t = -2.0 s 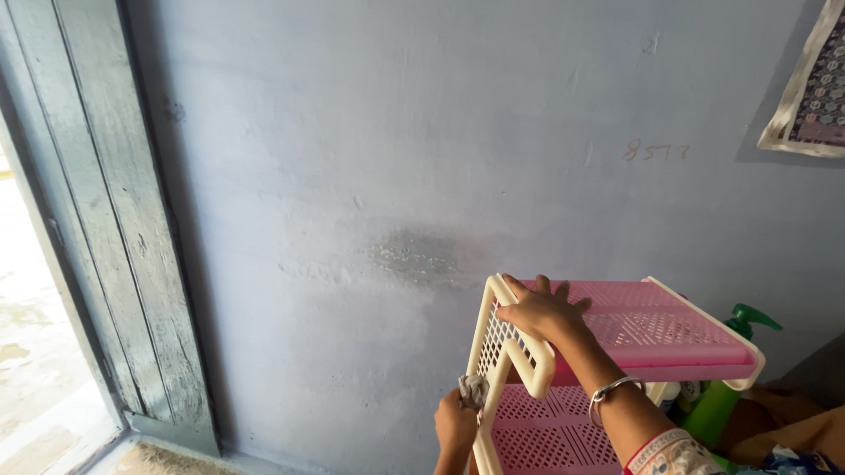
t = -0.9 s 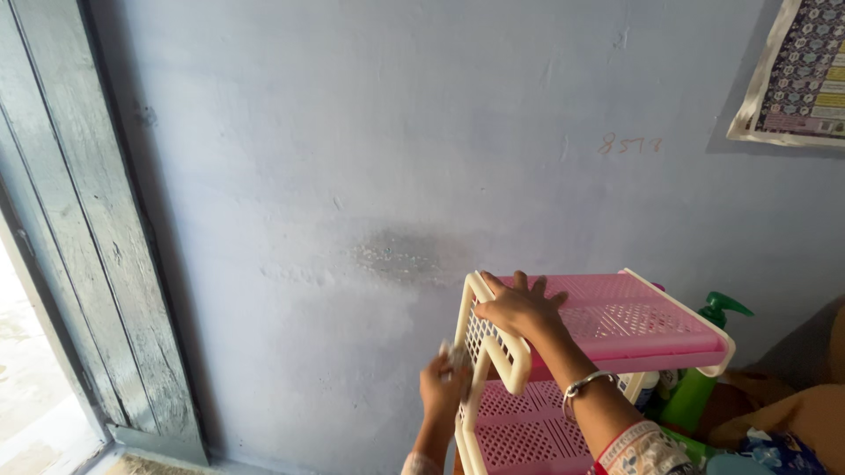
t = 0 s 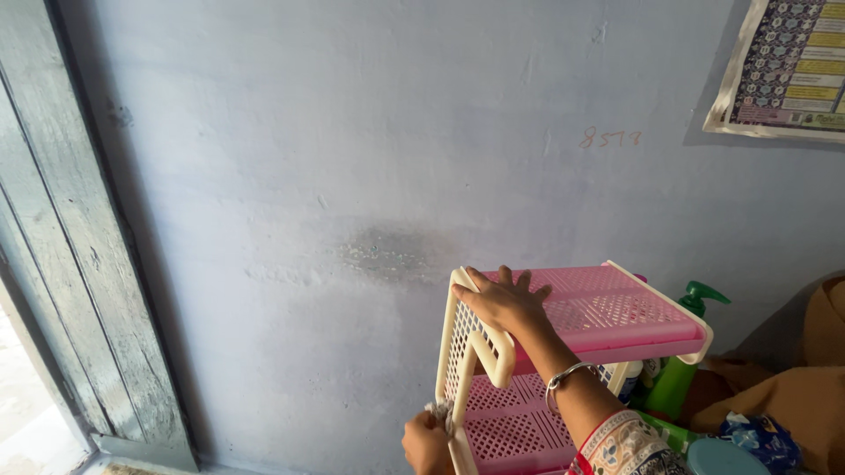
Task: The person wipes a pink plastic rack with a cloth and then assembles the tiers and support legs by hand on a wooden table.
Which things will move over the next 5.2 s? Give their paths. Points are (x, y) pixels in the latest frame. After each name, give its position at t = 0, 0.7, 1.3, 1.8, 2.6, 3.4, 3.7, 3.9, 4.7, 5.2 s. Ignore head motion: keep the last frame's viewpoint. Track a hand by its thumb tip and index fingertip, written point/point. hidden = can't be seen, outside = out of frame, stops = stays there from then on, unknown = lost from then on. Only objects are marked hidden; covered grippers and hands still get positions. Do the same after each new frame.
small grey cleaning cloth: (438, 413) (472, 412) (439, 411) (454, 356) (445, 319) (444, 435) (459, 474) (450, 461) (529, 417) (525, 416)
pink two-tier plastic rack: (561, 365) (567, 369) (564, 367) (562, 370) (564, 370) (558, 372) (555, 375) (549, 377) (551, 364) (542, 361)
left hand: (438, 424)/(436, 421) (491, 420)/(474, 404) (452, 415)/(439, 414) (468, 367)/(452, 356) (449, 328)/(443, 317) (446, 444)/(443, 437) outside/(450, 472) outside/(448, 449) outside/(455, 423) outside/(457, 434)
right hand: (453, 288)/(469, 266) (454, 293)/(471, 268) (452, 292)/(470, 266) (452, 295)/(468, 266) (451, 294)/(469, 267) (452, 294)/(468, 268) (458, 282)/(481, 264) (501, 240)/(509, 235) (519, 415)/(527, 397) (537, 440)/(526, 422)

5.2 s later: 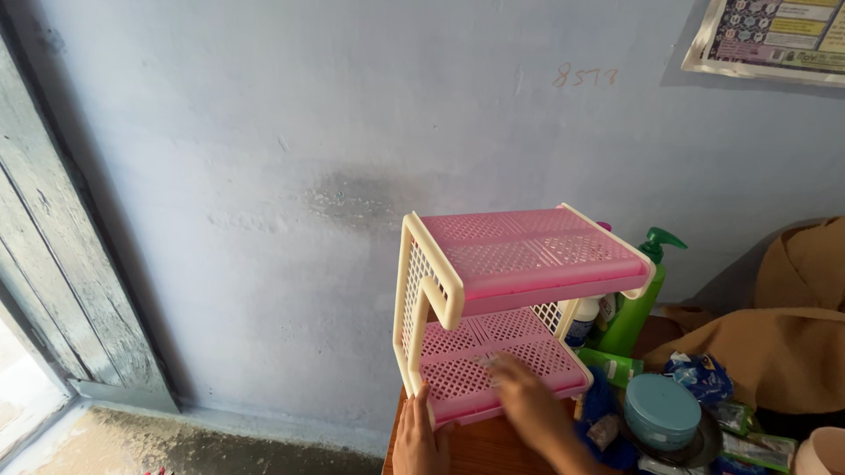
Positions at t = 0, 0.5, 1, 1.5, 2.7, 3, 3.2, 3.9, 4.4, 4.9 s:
small grey cleaning cloth: (491, 363) (460, 389) (506, 336) (470, 395) hidden hidden hidden hidden hidden outside
left hand: (451, 424)/(424, 382) (446, 414)/(418, 384) (438, 416)/(417, 388) (440, 419)/(418, 386) outside outside outside outside outside outside
right hand: (501, 385)/(491, 369) (467, 398)/(459, 375) (520, 344)/(500, 341) (496, 415)/(474, 404) outside outside outside outside outside outside/(837, 456)

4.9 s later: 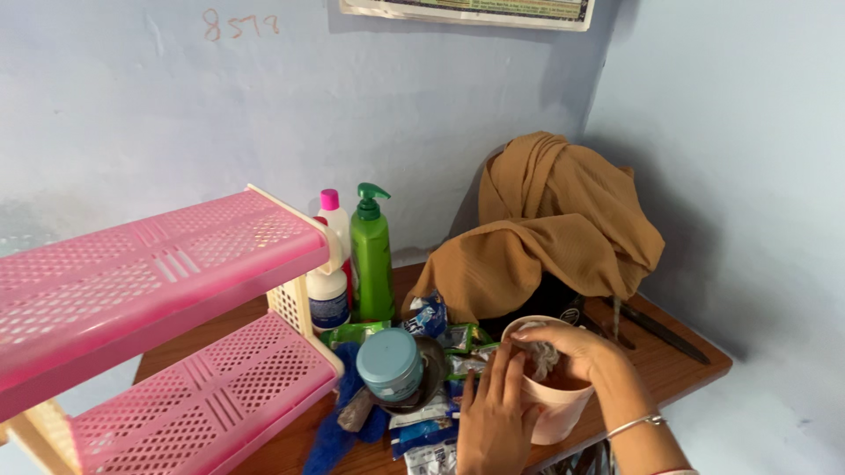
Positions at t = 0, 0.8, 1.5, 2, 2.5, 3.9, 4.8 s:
small grey cleaning cloth: (543, 359) (534, 347) (543, 340) (554, 340) (565, 325) (568, 333) (566, 326)
right hand: (518, 334)/(515, 339) (507, 342)/(503, 338) (524, 330)/(519, 330) (544, 296)/(551, 327) (561, 281)/(555, 313) (570, 289)/(571, 321) (567, 295)/(561, 315)

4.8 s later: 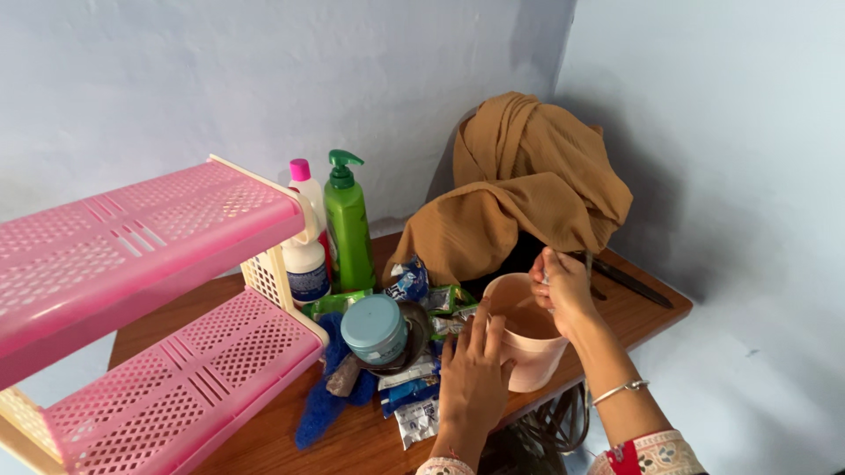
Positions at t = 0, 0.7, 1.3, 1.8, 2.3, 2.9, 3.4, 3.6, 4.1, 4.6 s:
small grey cleaning cloth: (545, 278) (556, 284) (475, 255) (196, 244) (114, 196) (126, 155) (121, 205) (118, 230) (113, 250) (85, 270)
left hand: (511, 364)/(494, 316) (510, 370)/(492, 315) (461, 314)/(439, 276) (108, 213)/(131, 213) (122, 222)/(98, 205) outside outside/(4, 177) (31, 247)/(2, 238) (31, 257)/(3, 229) (25, 256)/(9, 227)
right hand: (546, 249)/(540, 269) (558, 249)/(556, 276) (475, 264)/(457, 239) (170, 235)/(203, 225) (130, 216)/(132, 195) (224, 124)/(217, 131) (113, 182)/(121, 163) (82, 197)/(95, 185) (105, 263)/(119, 254) (69, 274)/(101, 265)

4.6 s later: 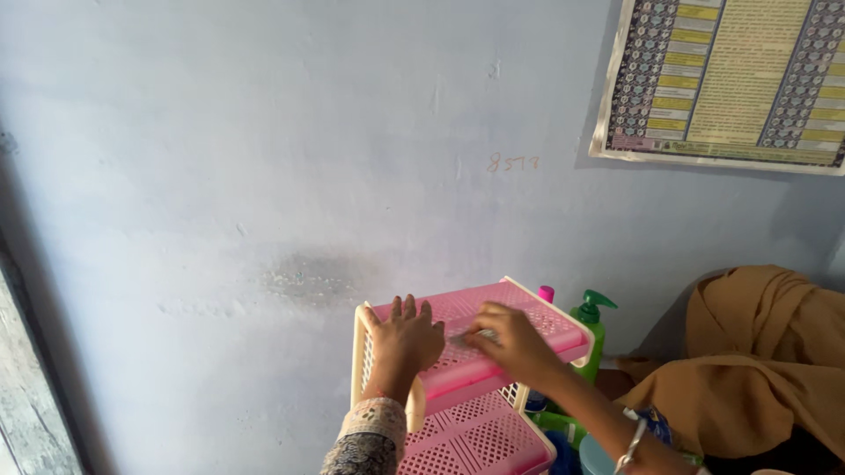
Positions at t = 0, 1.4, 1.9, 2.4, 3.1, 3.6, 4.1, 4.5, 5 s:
small grey cleaning cloth: (467, 340) (439, 296) (533, 296) (603, 362) (580, 319) (561, 311) (544, 301) (531, 293) (624, 401)
left hand: (438, 322)/(423, 299) (430, 328)/(418, 304) (430, 327)/(417, 301) (461, 313)/(426, 301) (470, 385)/(482, 330) (503, 365)/(515, 320) (518, 369)/(513, 331) (509, 365)/(501, 324) (515, 364)/(513, 320)
right hand: (463, 341)/(472, 339) (436, 286)/(444, 288) (542, 291)/(546, 292) (587, 342)/(596, 343) (573, 310)/(575, 306) (557, 316)/(556, 317) (518, 283)/(521, 284) (540, 299)/(545, 295) (605, 386)/(602, 377)

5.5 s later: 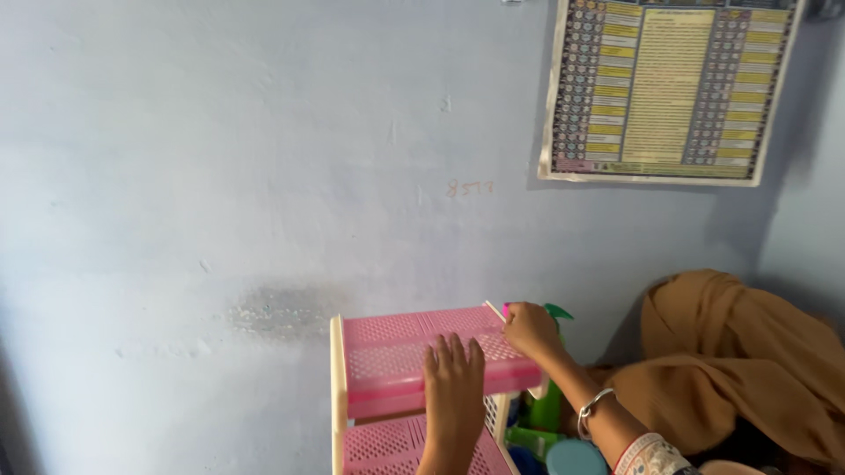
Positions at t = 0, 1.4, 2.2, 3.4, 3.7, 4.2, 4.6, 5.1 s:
small grey cleaning cloth: (510, 321) (534, 339) (460, 326) (469, 331) (399, 332) (434, 343) (473, 325) (369, 338)
left hand: (466, 381)/(467, 340) (479, 378)/(471, 338) (386, 352)/(338, 331) (376, 354)/(334, 333) (377, 352)/(335, 332) (378, 353)/(335, 332) (377, 353)/(333, 332) (367, 345)/(340, 331)
right hand: (507, 324)/(510, 324) (541, 368)/(542, 359) (452, 331)/(464, 327) (480, 332)/(467, 331) (413, 327)/(401, 331) (438, 344)/(431, 344) (481, 329)/(481, 319) (366, 341)/(368, 333)

